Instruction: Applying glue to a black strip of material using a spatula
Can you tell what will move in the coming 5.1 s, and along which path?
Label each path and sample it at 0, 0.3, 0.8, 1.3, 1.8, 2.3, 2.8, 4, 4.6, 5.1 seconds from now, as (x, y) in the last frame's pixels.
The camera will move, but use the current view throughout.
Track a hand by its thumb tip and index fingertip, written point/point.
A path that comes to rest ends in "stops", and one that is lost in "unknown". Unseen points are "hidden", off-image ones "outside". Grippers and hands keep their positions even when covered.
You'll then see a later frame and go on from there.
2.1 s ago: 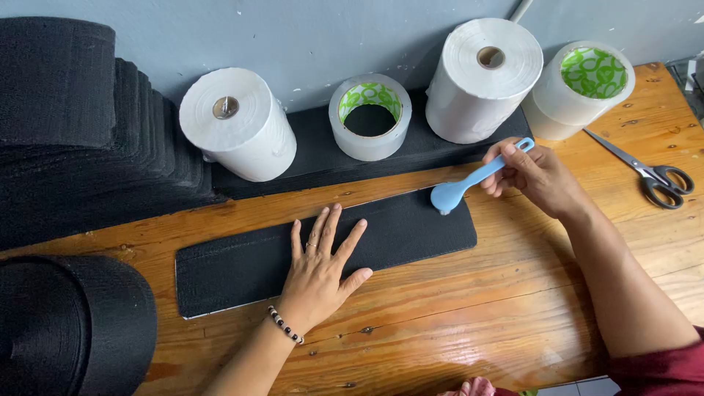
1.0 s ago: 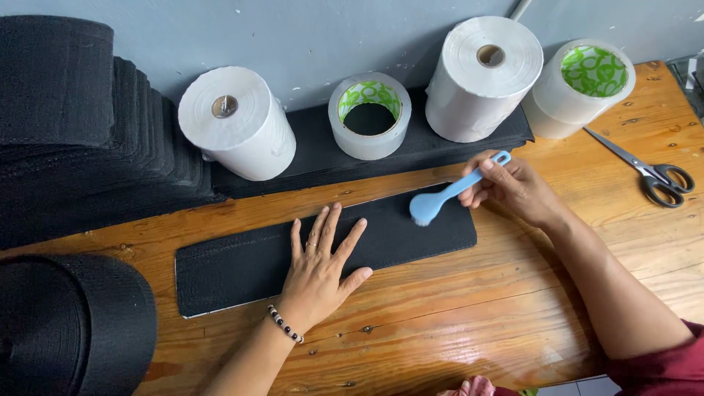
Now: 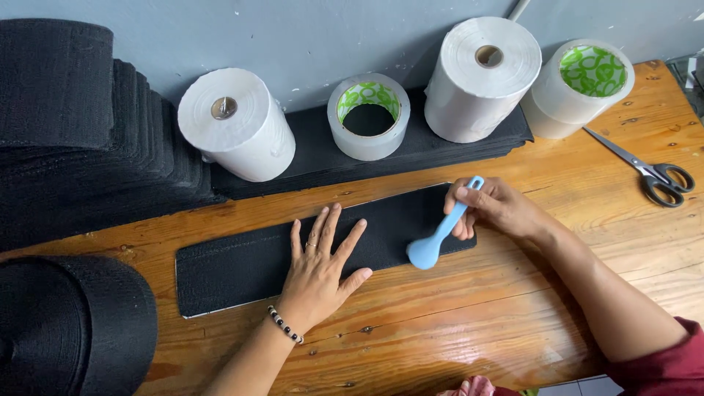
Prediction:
light blue plastic spatula brush: (445, 227) (440, 192) (442, 221) (452, 193) (455, 181) (464, 183) (463, 175) (482, 162) (458, 185) (459, 209)
left hand: (369, 269)/(364, 221) (369, 269)/(365, 221) (369, 270)/(365, 221) (369, 270)/(364, 221) (370, 271)/(364, 222) (370, 270)/(364, 222) (370, 271)/(363, 223) (409, 263)/(399, 196) (405, 270)/(396, 214) (357, 275)/(352, 223)
right hand: (457, 188)/(446, 212) (468, 171)/(449, 180) (460, 186)/(445, 205) (477, 162)/(460, 177) (484, 157)/(465, 171) (492, 154)/(475, 170) (495, 148)/(475, 163) (519, 134)/(497, 146) (483, 154)/(467, 168) (475, 169)/(462, 188)

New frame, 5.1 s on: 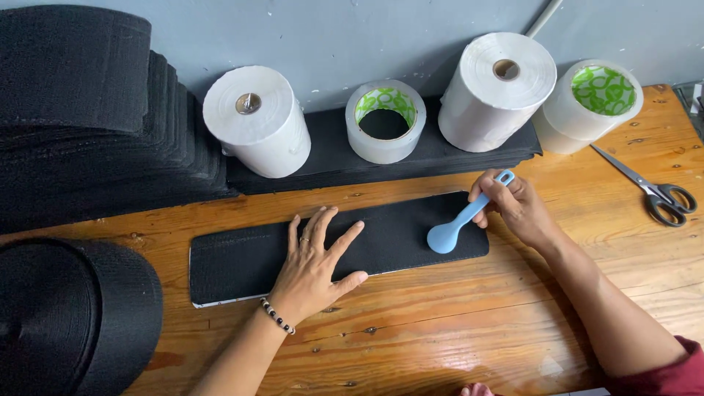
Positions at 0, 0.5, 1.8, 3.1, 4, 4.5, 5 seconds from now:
light blue plastic spatula brush: (466, 216) (471, 216) (500, 178) (496, 209) (483, 190) (475, 189) (467, 208)
right hand: (483, 178)/(470, 196) (487, 180)/(476, 200) (527, 147)/(511, 164) (507, 170)/(498, 195) (510, 160)/(491, 179) (503, 163)/(485, 180) (491, 177)/(474, 194)

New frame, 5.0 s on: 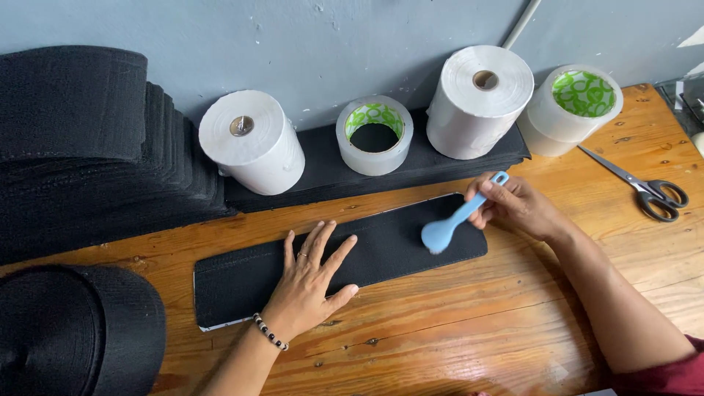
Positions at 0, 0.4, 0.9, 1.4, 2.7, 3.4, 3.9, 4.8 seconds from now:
light blue plastic spatula brush: (461, 216) (467, 234) (462, 203) (461, 189) (454, 196) (515, 168) (499, 180) (503, 213)
black strip of material: (340, 260) (344, 259) (349, 258) (355, 257) stops
right hand: (482, 184)/(468, 202) (473, 197)/(469, 222) (485, 173)/(470, 195) (491, 170)/(473, 180) (479, 174)/(462, 187) (542, 141)/(526, 157) (521, 150)/(509, 166) (508, 176)/(507, 196)

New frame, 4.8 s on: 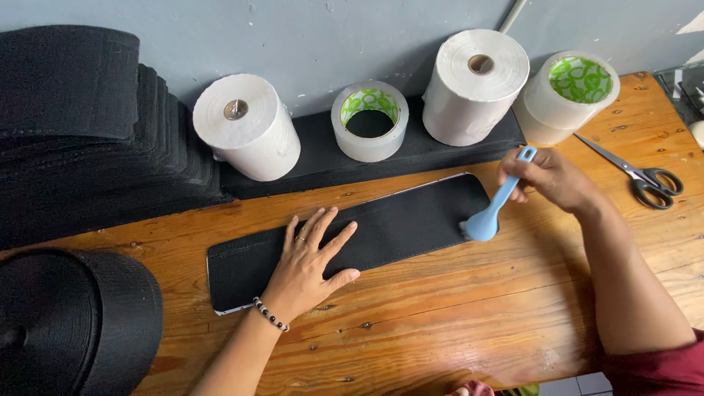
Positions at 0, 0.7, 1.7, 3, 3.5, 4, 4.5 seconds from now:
light blue plastic spatula brush: (499, 199) (466, 211) (451, 179) (449, 179) (454, 206) (452, 215) (439, 206)
black strip of material: (352, 242) (354, 241) (356, 241) (368, 240) stops
right hand: (505, 163)/(503, 183) (474, 178)/(468, 193) (480, 158)/(461, 164) (478, 161)/(458, 167) (472, 176)/(458, 191) (465, 180)/(453, 201) (462, 177)/(444, 189)

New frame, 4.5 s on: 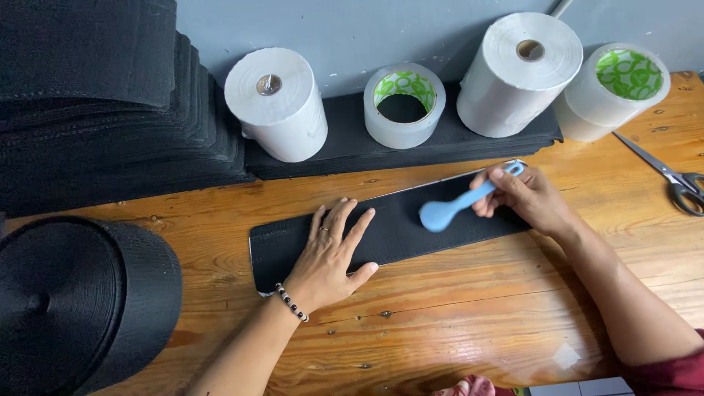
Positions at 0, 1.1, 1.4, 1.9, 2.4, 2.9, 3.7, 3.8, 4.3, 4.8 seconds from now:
light blue plastic spatula brush: (466, 199) (466, 203) (462, 179) (455, 183) (450, 197) (457, 217) (450, 179) (451, 171) (450, 193) (455, 217)
black strip of material: (394, 227) (398, 228) (399, 226) (401, 226) (400, 226) (401, 226) (407, 224) (409, 224) (413, 225) (415, 223)
right hand: (494, 170)/(472, 182) (489, 175)/(470, 188) (497, 162)/(472, 168) (488, 167)/(467, 173) (470, 167)/(454, 186) (468, 181)/(456, 203) (479, 159)/(459, 168) (482, 155)/(460, 161) (475, 166)/(456, 180) (465, 177)/(455, 201)

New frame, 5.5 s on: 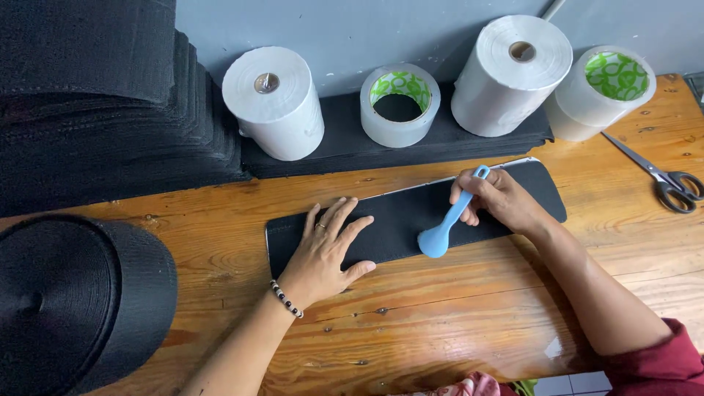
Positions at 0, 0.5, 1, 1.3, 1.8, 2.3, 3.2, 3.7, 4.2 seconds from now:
light blue plastic spatula brush: (453, 216) (445, 200) (444, 176) (451, 207) (453, 204) (443, 181) (445, 214) (446, 205) (441, 177)
black strip of material: (416, 221) (418, 218) (420, 218) (422, 218) (425, 217) (431, 215) (438, 213) stops
right hand: (461, 177)/(453, 202) (466, 167)/(449, 184) (474, 157)/(453, 166) (464, 172)/(452, 193) (467, 166)/(454, 188) (470, 156)/(450, 167) (454, 178)/(446, 199) (459, 169)/(447, 189) (469, 157)/(447, 166)

